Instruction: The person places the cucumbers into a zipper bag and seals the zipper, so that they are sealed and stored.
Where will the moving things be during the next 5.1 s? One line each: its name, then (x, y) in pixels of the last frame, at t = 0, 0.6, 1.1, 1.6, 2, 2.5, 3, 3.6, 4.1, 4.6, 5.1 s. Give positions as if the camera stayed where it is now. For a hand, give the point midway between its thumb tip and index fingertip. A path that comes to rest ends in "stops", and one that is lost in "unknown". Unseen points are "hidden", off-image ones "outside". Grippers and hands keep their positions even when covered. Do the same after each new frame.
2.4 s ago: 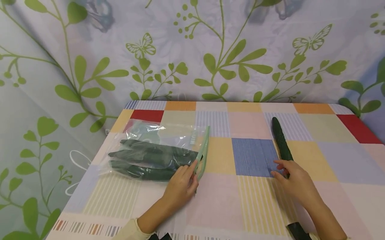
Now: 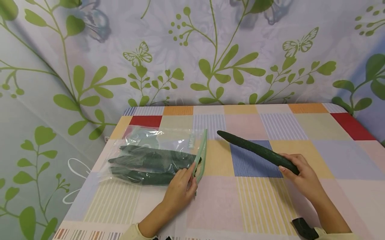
dark green cucumber: (259, 150) (250, 157) (240, 155) (224, 149) (209, 146) (195, 145) (190, 151) (190, 152) (193, 153) (191, 150) (180, 147)
right hand: (283, 161) (276, 166) (265, 162) (247, 153) (232, 149) (217, 147) (212, 153) (214, 155) (227, 157) (228, 155) (215, 151)

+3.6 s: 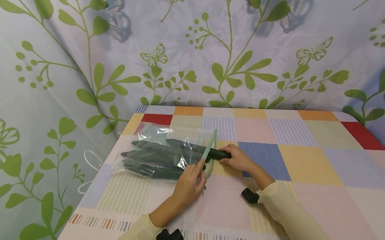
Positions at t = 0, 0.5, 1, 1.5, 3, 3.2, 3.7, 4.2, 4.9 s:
dark green cucumber: (201, 150) (203, 151) (202, 148) (191, 144) (177, 140) stops
right hand: (223, 156) (235, 159) (237, 156) (224, 152) (211, 149) (211, 149) (212, 149) (218, 153) (208, 189)

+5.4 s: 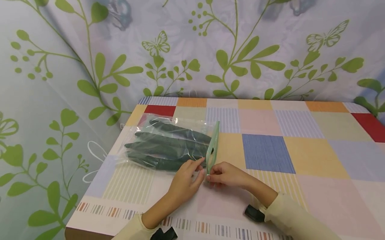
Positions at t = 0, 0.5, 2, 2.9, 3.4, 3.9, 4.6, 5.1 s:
left hand: (207, 167) (212, 190) (219, 186) stops
right hand: (211, 183) (212, 182) (220, 175) (222, 164) (222, 155) (221, 151) (222, 144) (222, 141)

